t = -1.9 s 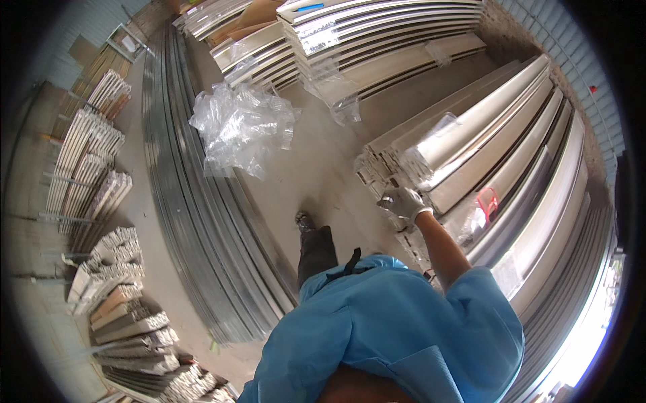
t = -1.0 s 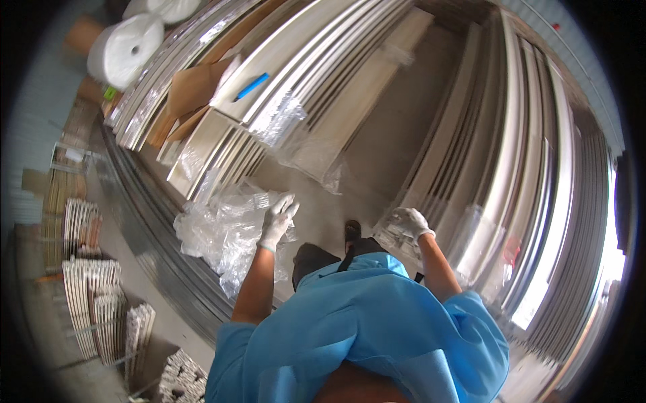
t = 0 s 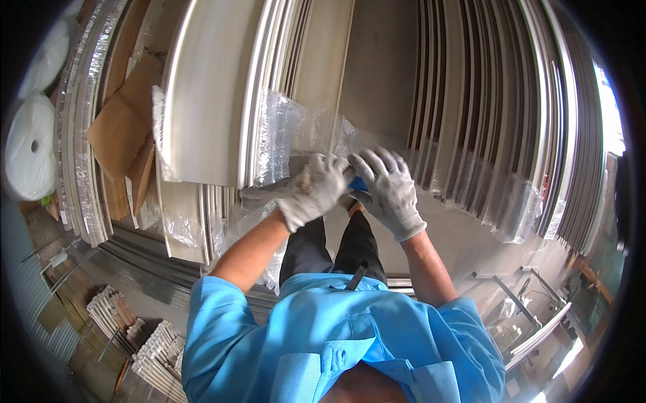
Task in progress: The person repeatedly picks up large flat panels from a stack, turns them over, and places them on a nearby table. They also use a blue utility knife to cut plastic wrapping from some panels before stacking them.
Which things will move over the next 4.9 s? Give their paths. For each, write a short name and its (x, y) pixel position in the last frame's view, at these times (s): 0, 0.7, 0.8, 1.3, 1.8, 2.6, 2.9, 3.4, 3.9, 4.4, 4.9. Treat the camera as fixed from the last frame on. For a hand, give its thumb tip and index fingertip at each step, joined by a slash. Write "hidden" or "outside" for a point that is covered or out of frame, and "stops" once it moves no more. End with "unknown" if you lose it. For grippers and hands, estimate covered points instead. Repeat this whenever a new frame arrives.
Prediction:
blue utility knife: (357, 183) (358, 194) (356, 192) (349, 171) (340, 139) (326, 151) (321, 200) (349, 169) (345, 122) (339, 117) (337, 130)
clear plastic wrap piece: (328, 133) (327, 136) (319, 150) (297, 169) (313, 135) (299, 153) (284, 165) (326, 140) stops
left hand: (337, 179)/(343, 168) (318, 131)/(313, 113) (312, 146)/(307, 138) (292, 181)/(289, 179) (319, 124)/(316, 112) (305, 138)/(305, 133) (281, 160)/(279, 155) (336, 133)/(338, 125) (330, 129)/(329, 122) stops
right hand: (359, 190)/(361, 161) (357, 208)/(356, 208) (355, 206)/(354, 206) (349, 183)/(348, 181) (336, 152)/(338, 148) (322, 163)/(329, 157) (319, 209)/(323, 205) (344, 178)/(345, 177) (342, 129)/(340, 126) (337, 123)/(336, 120) (335, 136)/(333, 132)

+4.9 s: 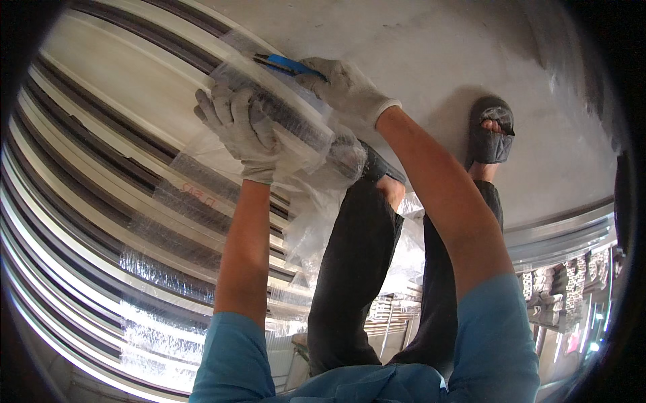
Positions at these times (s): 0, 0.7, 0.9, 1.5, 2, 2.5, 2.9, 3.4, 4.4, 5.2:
blue utility knife: (291, 66) (337, 104) (351, 118) (439, 141) (535, 395) hidden hidden hidden hidden hidden
long cream flat panel: (136, 81) (136, 81) (136, 81) (136, 81) (136, 81) (136, 81) (136, 81) (136, 81) (231, 137) (253, 118)
clear plastic wrap piece: (288, 119) (288, 119) (288, 119) (299, 123) (314, 223) (313, 278) (374, 345) (340, 371) hidden hidden
left hand: (262, 107)/(252, 88) (257, 102)/(251, 88) (257, 102)/(253, 87) (312, 110)/(296, 94) (370, 238)/(365, 220) (282, 290)/(277, 260) (396, 359)/(395, 346) (424, 346)/(420, 321) (258, 150)/(253, 151) (258, 153)/(248, 153)
right hand: (304, 79)/(299, 67) (349, 120)/(346, 108) (363, 134)/(359, 120) (442, 170)/(450, 152) outside/(549, 378) unknown

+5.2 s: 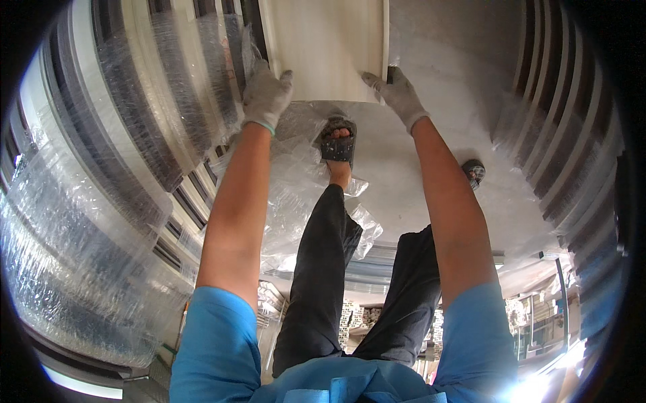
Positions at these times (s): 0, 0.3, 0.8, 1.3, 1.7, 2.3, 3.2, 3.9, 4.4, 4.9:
long cream flat panel: (326, 45) (332, 52) (334, 43) (335, 45) (349, 38) outside outside (417, 52) (368, 64) hidden
left hand: (288, 72)/(267, 69) (288, 92)/(280, 89) (276, 212)/(263, 198) (299, 66)/(278, 60) (313, 81)/(308, 87) (300, 106)/(290, 110) (295, 114)/(290, 115) (345, 156)/(344, 159) (300, 150)/(299, 150) (277, 205)/(279, 212)
right hand: (360, 76)/(375, 72) (367, 79)/(376, 77) (374, 65)/(382, 72) (379, 57)/(383, 67) (394, 59)/(398, 68) (380, 82)/(382, 89) (376, 123)/(382, 123) (413, 166)/(413, 163) (371, 166)/(376, 168) (387, 188)/(393, 190)

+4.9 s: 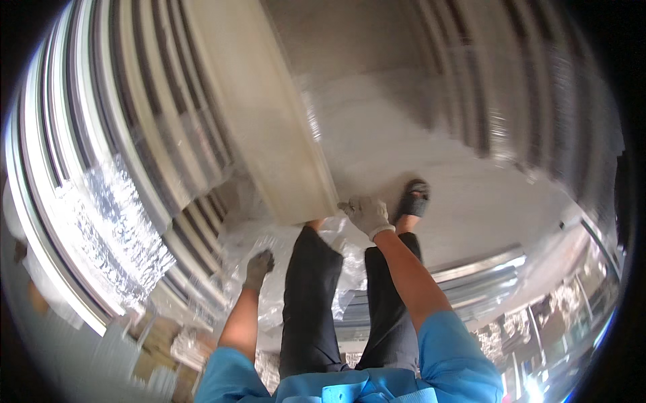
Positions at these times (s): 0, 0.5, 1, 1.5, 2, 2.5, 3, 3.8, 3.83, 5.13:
left hand: (267, 249)/(271, 256) (281, 268)/(284, 264) (243, 280)/(250, 289) (352, 324)/(340, 314) (271, 218)/(272, 221) (141, 34)/(154, 49) unknown

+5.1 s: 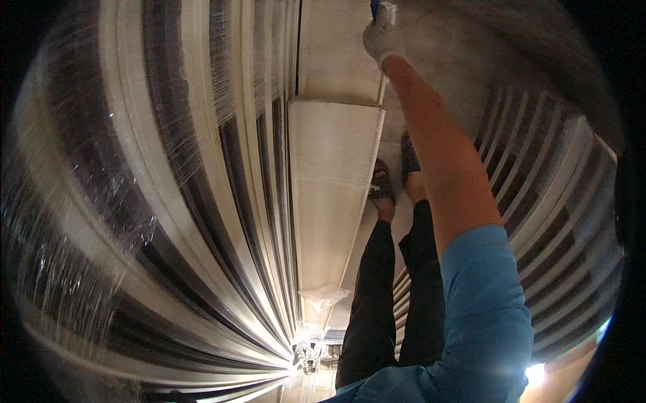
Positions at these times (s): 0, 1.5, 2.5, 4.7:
blue utility knife: (376, 8) (356, 133) (341, 97) (382, 83)
left hand: (180, 353)/(146, 340) (177, 397)/(162, 383) (168, 391)/(157, 377) (175, 387)/(161, 373)
right hand: (375, 22)/(380, 7) (349, 166)/(362, 138) (344, 117)/(356, 102) (382, 99)/(389, 90)

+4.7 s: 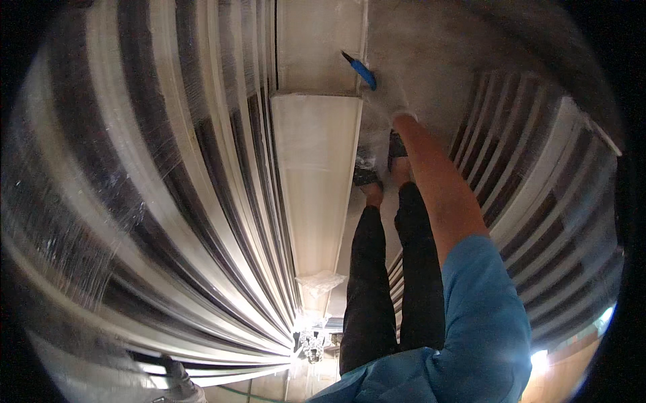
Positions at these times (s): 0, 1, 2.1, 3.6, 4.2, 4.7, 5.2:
blue utility knife: (361, 71) (511, 187) (340, 365) (349, 374) (367, 365) (368, 369) (393, 367)
left hand: (172, 367)/(159, 353) (279, 355)/(221, 354) (393, 355)/(394, 346) (353, 377)/(350, 374) (370, 366)/(371, 365) (371, 369)/(372, 367) (393, 370)/(395, 366)
right hand: (362, 86)/(370, 77) (509, 212)/(507, 201) (339, 369)/(341, 364) (339, 377)/(341, 373) (319, 352)/(318, 349) (358, 367)/(360, 364) (388, 368)/(388, 366)

